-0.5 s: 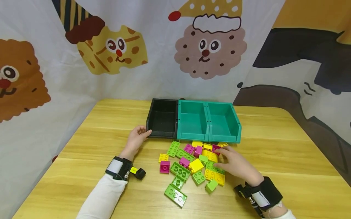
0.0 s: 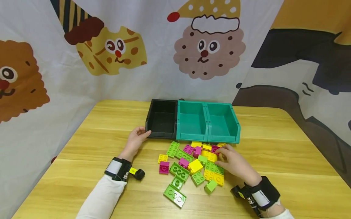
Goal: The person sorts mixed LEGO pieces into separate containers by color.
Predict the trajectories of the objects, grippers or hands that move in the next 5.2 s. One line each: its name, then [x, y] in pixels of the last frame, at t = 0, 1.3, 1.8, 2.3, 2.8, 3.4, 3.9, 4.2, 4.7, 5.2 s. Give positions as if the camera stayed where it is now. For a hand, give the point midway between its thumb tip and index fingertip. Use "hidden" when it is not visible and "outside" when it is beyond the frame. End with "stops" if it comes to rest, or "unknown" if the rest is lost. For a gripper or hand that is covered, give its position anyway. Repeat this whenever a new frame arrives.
magenta square brick: [215, 150] [217, 151] [222, 142] [223, 125] [216, 130] stops
right hand: [217, 159] [222, 155] [227, 146] [228, 128] [221, 131] [220, 134] [219, 132] [220, 131] [224, 128] [224, 148]

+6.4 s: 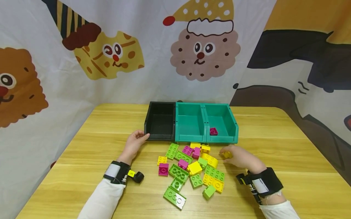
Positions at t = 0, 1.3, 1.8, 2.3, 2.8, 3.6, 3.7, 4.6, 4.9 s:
small flat yellow brick: [227, 155] [222, 143] [212, 134] [197, 126] [192, 129] hidden hidden [192, 133] [192, 133]
right hand: [224, 159] [220, 145] [212, 132] [198, 124] [191, 130] [185, 136] [185, 137] [201, 139] [204, 146]

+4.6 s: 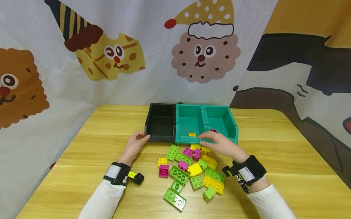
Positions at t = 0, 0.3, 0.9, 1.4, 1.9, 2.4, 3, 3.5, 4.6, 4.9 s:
large rounded yellow brick: [209, 161] [209, 161] [209, 161] [209, 161] [209, 160] [209, 160] [208, 160] [208, 159] [207, 152] [201, 139]
right hand: [201, 140] [205, 147] [212, 156] [210, 163] [209, 163] [210, 163] [209, 163] [211, 163] [210, 153] [204, 140]

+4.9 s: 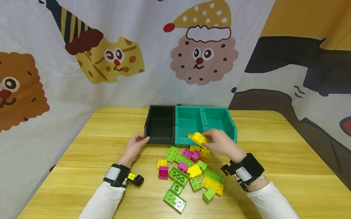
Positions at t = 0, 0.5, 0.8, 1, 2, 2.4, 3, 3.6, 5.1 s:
large rounded yellow brick: [200, 140] [191, 128] [187, 129] [185, 130] stops
right hand: [203, 141] [194, 131] [190, 129] [188, 130] [184, 133] [185, 133] [186, 131] [197, 142] [214, 144]

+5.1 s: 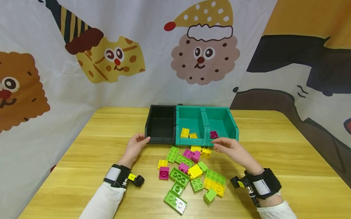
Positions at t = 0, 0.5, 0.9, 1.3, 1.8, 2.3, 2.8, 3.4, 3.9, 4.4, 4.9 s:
long flat green brick: [216, 177] [216, 177] [216, 177] [215, 176] [215, 176] [215, 176] [215, 174] [215, 172] [217, 170] [215, 162] [197, 143]
right hand: [215, 145] [213, 163] [212, 173] [211, 178] [211, 178] [211, 175] [210, 173] [210, 171] [211, 169] [211, 158] [195, 141]

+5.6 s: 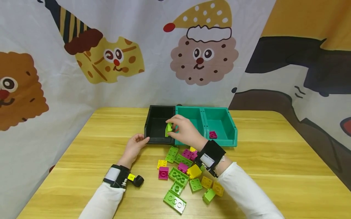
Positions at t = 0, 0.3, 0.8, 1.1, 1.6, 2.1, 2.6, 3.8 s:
long flat green brick: [168, 130] [165, 132] stops
right hand: [168, 128] [165, 131] [165, 134] [165, 137] [163, 140] [160, 144] [162, 144] [189, 157]

